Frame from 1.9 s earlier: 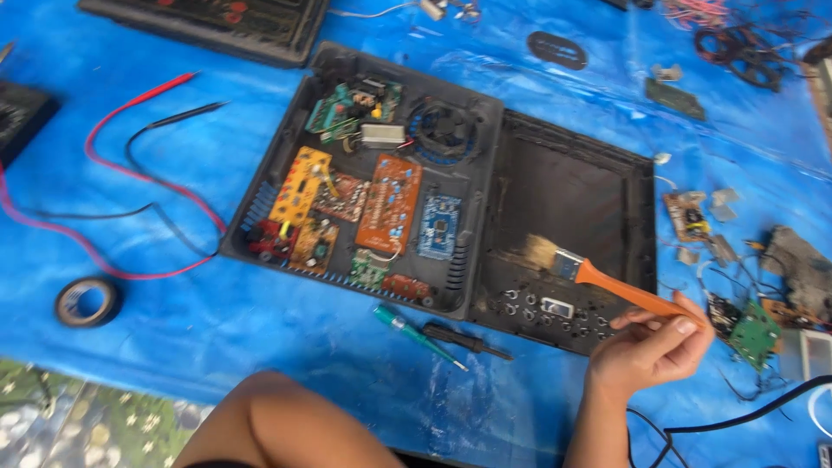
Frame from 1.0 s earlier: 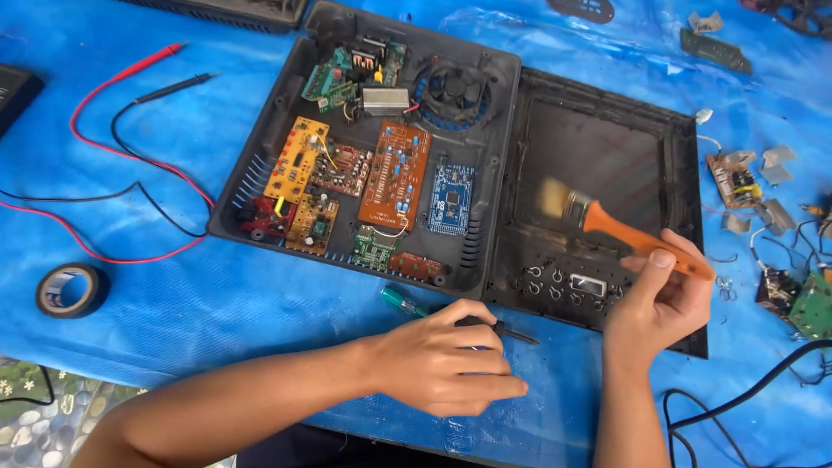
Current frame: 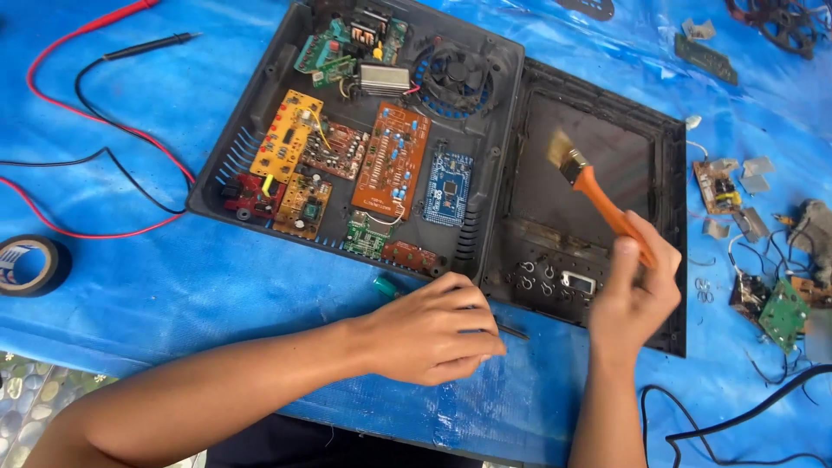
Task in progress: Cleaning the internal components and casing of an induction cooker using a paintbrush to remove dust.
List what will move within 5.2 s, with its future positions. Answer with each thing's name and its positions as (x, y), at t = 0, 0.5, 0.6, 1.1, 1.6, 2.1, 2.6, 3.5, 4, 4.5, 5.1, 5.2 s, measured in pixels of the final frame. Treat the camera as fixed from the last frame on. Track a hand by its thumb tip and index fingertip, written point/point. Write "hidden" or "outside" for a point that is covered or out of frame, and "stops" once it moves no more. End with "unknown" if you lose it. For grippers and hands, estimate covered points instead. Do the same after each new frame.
orange-handled paintbrush: (598, 196) (579, 194) (562, 193) (602, 220) (601, 242) (603, 261) (616, 259) (618, 259) (623, 259) (579, 243) (604, 221) (581, 236)
left hand: (487, 351)/(496, 353) (486, 358)/(501, 356) (487, 359)/(502, 357) (487, 377)/(498, 374) (483, 379)/(495, 378) (482, 381)/(497, 379) (480, 381)/(496, 380) (481, 378)/(495, 378) (481, 378)/(495, 379) (482, 375)/(495, 371) (478, 377)/(498, 377) (481, 376)/(499, 378)
right hand: (631, 241)/(628, 217) (613, 242)/(614, 219) (605, 240)/(607, 216) (653, 250)/(640, 249) (677, 264)/(678, 257) (676, 269)/(679, 261) (697, 275)/(696, 269) (699, 277)/(698, 270) (706, 278)/(704, 270) (650, 249)/(655, 239) stops

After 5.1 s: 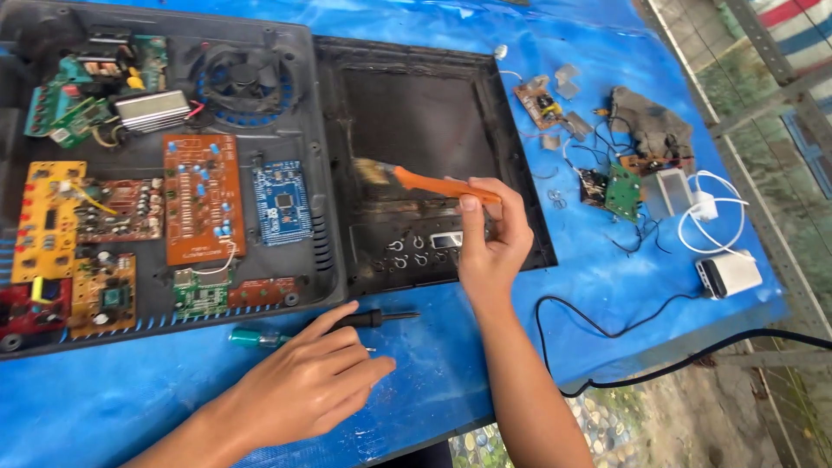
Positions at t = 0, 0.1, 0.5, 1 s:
orange-handled paintbrush: (425, 183) (411, 205) (421, 184) (429, 180)
right hand: (471, 198)/(472, 186) (468, 199)/(471, 186) (470, 204)/(472, 189) (453, 211)/(448, 195)

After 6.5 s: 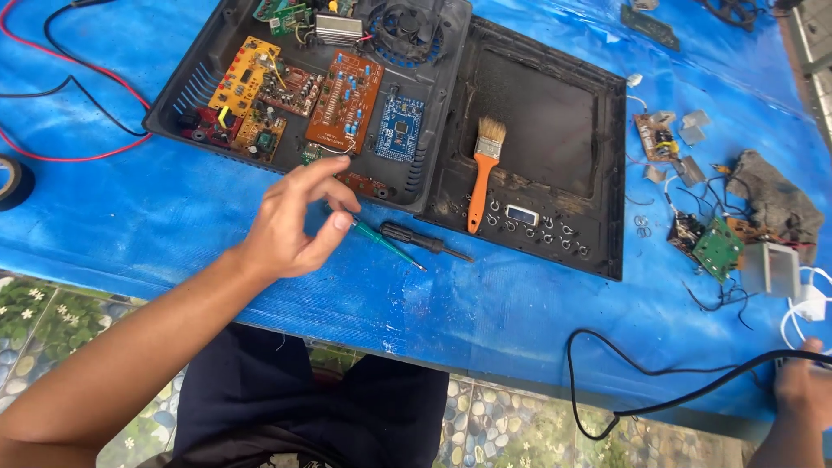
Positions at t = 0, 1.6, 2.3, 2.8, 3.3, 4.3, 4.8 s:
orange-handled paintbrush: (485, 169) (485, 169) (485, 169) (485, 169) (521, 141) (494, 105) (499, 94)
left hand: (348, 215)/(344, 164) (199, 265)/(254, 209) (344, 239)/(351, 172) (371, 258)/(392, 209) (424, 222)/(429, 211) (417, 199)/(410, 197) (406, 197)/(405, 200)
right hand: (815, 337)/(819, 364) (816, 334)/outside unknown

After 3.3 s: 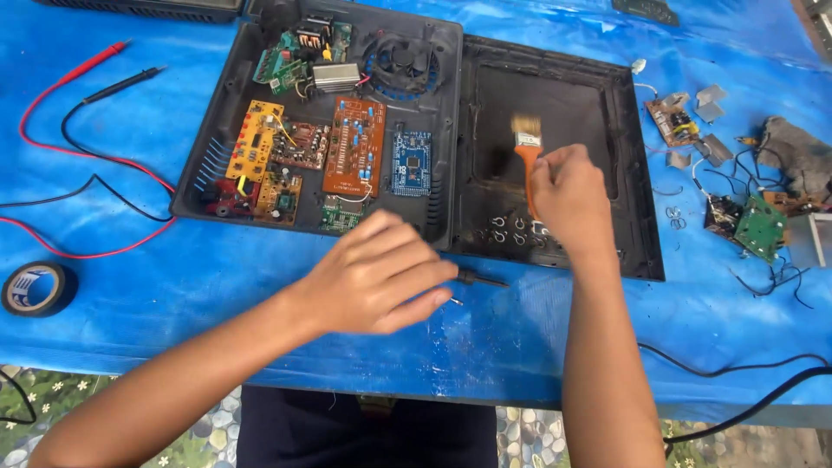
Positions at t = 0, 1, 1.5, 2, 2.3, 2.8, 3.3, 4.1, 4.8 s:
orange-handled paintbrush: (530, 161) (497, 134) (502, 124) (517, 121) (517, 135) (532, 129) (523, 139) (515, 151) (452, 155)
left hand: (450, 287)/(453, 271) (436, 248)/(428, 248) (424, 246)/(424, 250) (428, 246)/(421, 251) (429, 247)/(422, 252) (429, 248)/(425, 251) (426, 248)/(423, 252) (439, 259)/(420, 256) (432, 251)/(417, 255)
right hand: (539, 165)/(544, 171) (536, 149)/(527, 131) (533, 148)/(526, 128) (548, 146)/(539, 129) (569, 146)/(553, 134) (576, 146)/(565, 133) (575, 149)/(561, 136) (574, 160)/(554, 157) (490, 170)/(477, 159)

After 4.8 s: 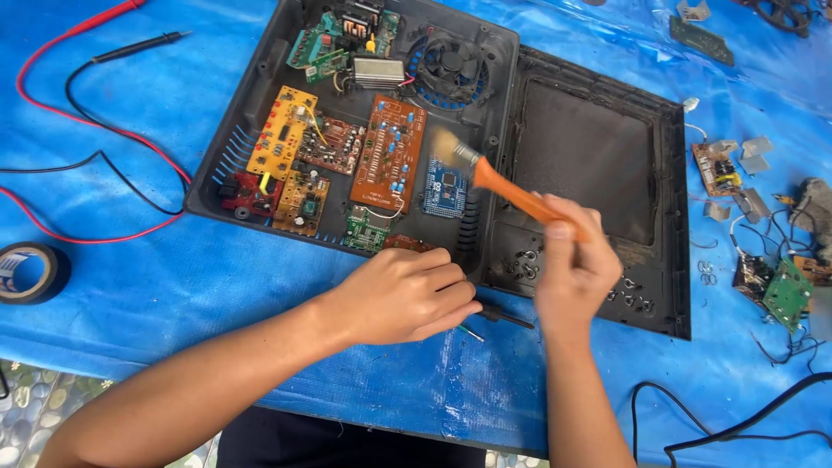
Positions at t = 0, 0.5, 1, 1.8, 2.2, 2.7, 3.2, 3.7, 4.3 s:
orange-handled paintbrush: (503, 187) (511, 211) (590, 184) (570, 179) (575, 159) (555, 177) (556, 195) (500, 196) (512, 199)
left hand: (476, 298)/(456, 297) (476, 302)/(453, 299) (480, 306)/(448, 299) (478, 306)/(445, 299) (475, 308)/(447, 299) (475, 307)/(448, 300) (472, 310)/(484, 225) (443, 355)/(485, 246) (472, 324)/(498, 266)
right hand: (553, 219)/(537, 201) (594, 227)/(575, 209) (638, 217)/(622, 205) (612, 207)/(606, 189) (599, 206)/(603, 185) (613, 207)/(611, 187) (544, 279)/(546, 243) (427, 306)/(427, 270) (513, 337)/(464, 291)

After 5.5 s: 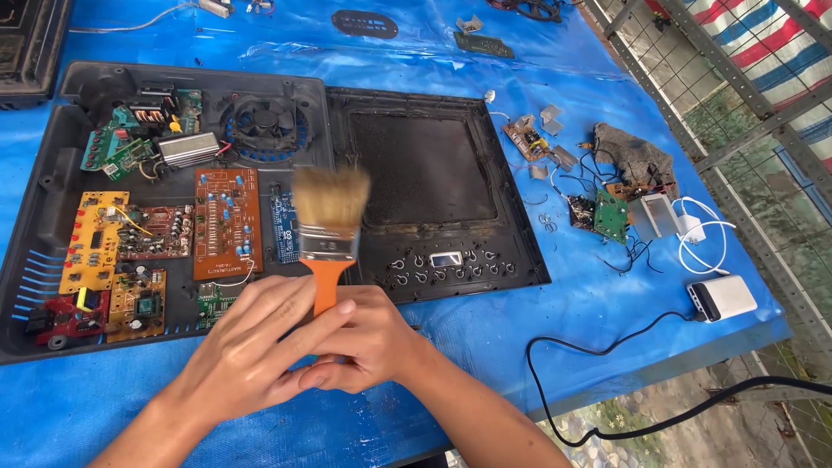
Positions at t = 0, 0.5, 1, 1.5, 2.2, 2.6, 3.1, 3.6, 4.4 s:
orange-handled paintbrush: (326, 270) (294, 295) (284, 300) (288, 333) (317, 243) (333, 265) (384, 289) (413, 286) (392, 256)
left hand: (332, 371)/(346, 308) (321, 341)/(345, 307) (317, 350)/(344, 312) (314, 346)/(340, 324) (329, 351)/(305, 264) (333, 356)/(323, 280) (320, 343)/(333, 289) (321, 340)/(329, 288) (322, 347)/(320, 326)
right hand: (318, 379)/(307, 356) (318, 393)/(294, 363) (320, 385)/(299, 355) (317, 382)/(300, 358) (320, 368)/(280, 338) (322, 363)/(283, 344) (330, 367)/(287, 346) (357, 351)/(297, 335) (346, 350)/(308, 304)

